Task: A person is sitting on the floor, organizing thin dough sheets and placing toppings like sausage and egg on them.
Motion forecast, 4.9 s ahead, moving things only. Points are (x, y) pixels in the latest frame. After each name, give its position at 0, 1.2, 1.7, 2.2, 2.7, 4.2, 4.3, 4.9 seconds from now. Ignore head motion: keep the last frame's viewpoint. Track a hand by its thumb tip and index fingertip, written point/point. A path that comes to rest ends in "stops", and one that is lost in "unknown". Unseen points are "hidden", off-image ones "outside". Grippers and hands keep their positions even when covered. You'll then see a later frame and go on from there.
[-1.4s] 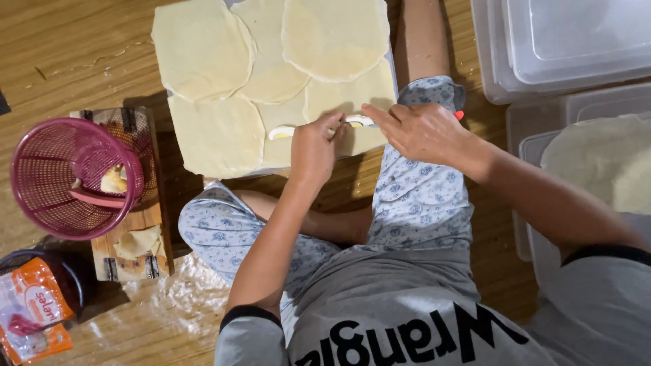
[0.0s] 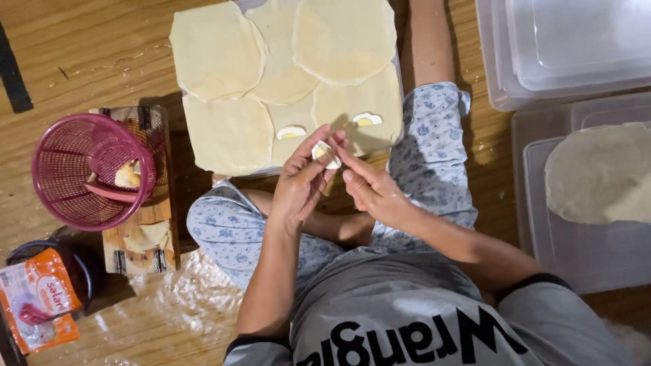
small knife with red handle: (332, 154) hidden (458, 43) (450, 38) (379, 34) (295, 168) (295, 166) (281, 142)
boiled egg slice: hidden hidden (355, 56) (349, 56) (342, 51) stops
boiled egg piece: (324, 155) (330, 140) hidden hidden hidden (288, 165) (288, 163) (271, 144)
left hand: (325, 160)/(326, 129) (335, 145)/(333, 113) (322, 51)/(319, 50) (335, 61)/(339, 53) (335, 61)/(330, 52) (288, 165)/(285, 140) (288, 166)/(284, 140) (278, 150)/(265, 124)
right hand: (351, 175)/(336, 151) (353, 154)/(340, 131) (381, 56)/(358, 19) (378, 52)/(354, 37) (397, 40)/(373, 16) (312, 183)/(297, 158) (312, 182)/(297, 157) (304, 142)/(279, 121)

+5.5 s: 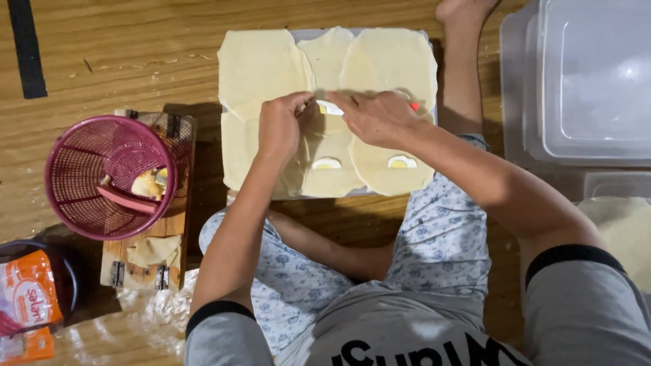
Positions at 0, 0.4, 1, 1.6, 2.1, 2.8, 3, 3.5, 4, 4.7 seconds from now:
small knife with red handle: (412, 106) (410, 108) (369, 116) (315, 182) (309, 186) (302, 184) (288, 173) (349, 95) (345, 93) (283, 92)
boiled egg slice: (330, 108) (323, 111) (322, 92) stops
boiled egg piece: hidden hidden (302, 125) (309, 174) (305, 179) (300, 178) (287, 166) hidden hidden hidden
left hand: (313, 108)/(318, 99) (312, 111)/(315, 106) (315, 121)/(313, 118) (306, 178)/(305, 152) (301, 183)/(302, 158) (292, 181)/(293, 156) (276, 171)/(277, 144) (230, 100)/(229, 100) (254, 97)/(255, 92) (252, 107)/(254, 102)
right hand: (349, 116)/(334, 90) (350, 115)/(331, 100) (373, 129)/(363, 100) (324, 195)/(312, 171) (321, 200)/(307, 177) (315, 195)/(300, 174) (303, 182)/(285, 161) (289, 107)/(273, 77) (290, 104)/(263, 85) (289, 104)/(257, 84)

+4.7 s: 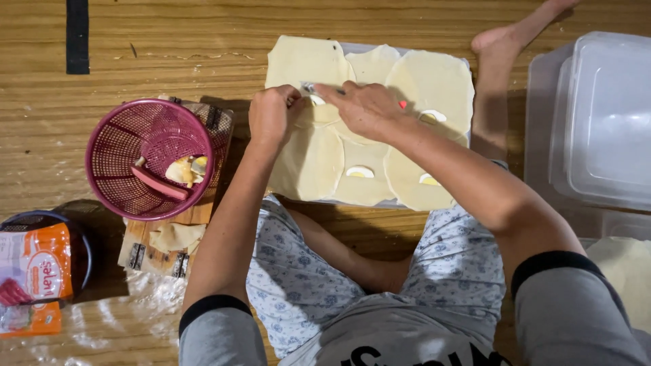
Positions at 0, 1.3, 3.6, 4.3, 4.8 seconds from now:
small knife with red handle: (341, 93) (438, 177) hidden hidden hidden
boiled egg slice: (315, 100) (291, 89) stops
pink sausage: (159, 184) (159, 184) (159, 184) (144, 179) (212, 172)
left hand: (300, 103)/(302, 99) (316, 163)/(332, 143) (148, 155)/(145, 148) (94, 156)/(94, 158) (124, 156)/(97, 149)
right hand: (345, 104)/(317, 81) (439, 188)/(439, 152) (538, 219)/(535, 203) (515, 215)/(518, 202) (479, 210)/(482, 190)

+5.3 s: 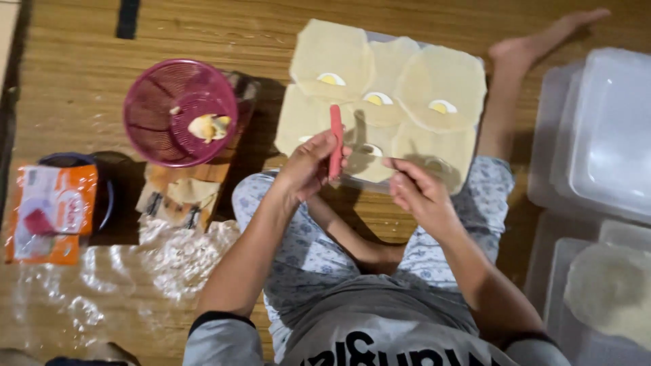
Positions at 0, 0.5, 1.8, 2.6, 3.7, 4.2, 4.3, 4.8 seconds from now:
small knife with red handle: (380, 161) (377, 164) (383, 156) (387, 165) (387, 171) (404, 170) (421, 157) (409, 164)
pink sausage: (336, 141) (364, 159) (372, 148) (376, 162) (381, 164) (386, 161) (384, 158) (384, 156)
pink sausage slice: hidden hidden hidden hidden hidden hidden (418, 145) (437, 135)
left hand: (331, 136)/(340, 133) (360, 166)/(364, 157) (366, 153)/(369, 145) (368, 161)/(369, 145) (383, 168)/(382, 148) (389, 167)/(386, 149) (384, 156)/(380, 137) (382, 154)/(382, 135)
right hand: (398, 177)/(388, 160) (388, 179)/(377, 162) (389, 165)/(382, 146) (396, 183)/(389, 159) (395, 192)/(390, 166) (408, 183)/(407, 154) (423, 168)/(420, 139) (413, 173)/(410, 147)

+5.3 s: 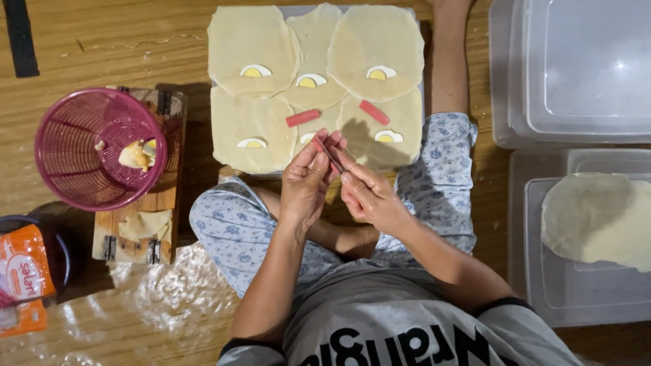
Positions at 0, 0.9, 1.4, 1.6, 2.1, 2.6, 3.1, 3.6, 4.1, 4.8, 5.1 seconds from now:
small knife with red handle: (335, 162) (332, 165) (336, 165) (364, 199) (382, 161) (383, 70) (371, 102) (382, 101) (389, 127) (398, 139) (389, 145)
pink sausage: (324, 153) (323, 157) (325, 154) (333, 155) (347, 171) (344, 173) (321, 170) (308, 159) (306, 91) (308, 84) (308, 84)
pink sausage slice: (374, 112) (374, 112) (374, 112) (374, 112) (374, 112) (374, 112) (367, 105) (371, 113) (384, 142) stops
pink sausage slice: hidden hidden hidden hidden (359, 161) (371, 79) (380, 74) stops
left hand: (324, 154)/(322, 130) (325, 159)/(319, 135) (338, 166)/(328, 141) (343, 162)/(333, 138) (345, 161)/(345, 152) (334, 162)/(333, 143) (316, 164)/(316, 146) (290, 160)/(286, 147) (306, 98)/(299, 90) (304, 113)/(301, 115) (312, 119)/(309, 115)
right hand: (349, 175)/(338, 150) (344, 179)/(333, 154) (344, 179)/(337, 153) (357, 176)/(344, 158) (374, 165)/(373, 180) (380, 78)/(386, 82) (383, 94)/(391, 83) (378, 132)/(382, 126) (386, 141)/(396, 137) (391, 151)/(395, 146) (381, 159)/(384, 150)

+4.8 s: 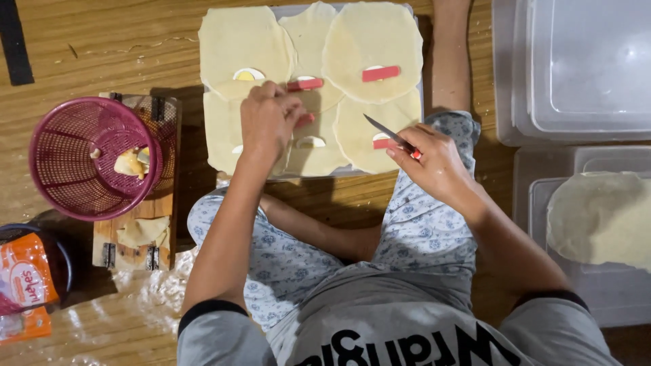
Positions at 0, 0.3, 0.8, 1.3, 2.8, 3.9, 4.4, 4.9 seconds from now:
small knife with red handle: (397, 138) (387, 145) (383, 154) (334, 183) (332, 144) (311, 179) (306, 181) (306, 182)
pink sausage half: (303, 120) (308, 114) (317, 147) (319, 178) (275, 181) (284, 182) (277, 189) (266, 192)
left hand: (301, 112)/(299, 114) (310, 118)/(307, 114) (311, 131)/(312, 121) (315, 172)/(313, 154) (288, 168)/(284, 150) (298, 167)/(296, 148) (293, 172)/(291, 154) (298, 182)/(289, 158)
right hand: (390, 151)/(394, 145) (379, 159)/(382, 150) (390, 166)/(375, 141) (342, 194)/(329, 166) (339, 153)/(320, 128) (319, 186)/(303, 162) (315, 192)/(301, 167) (313, 193)/(299, 168)

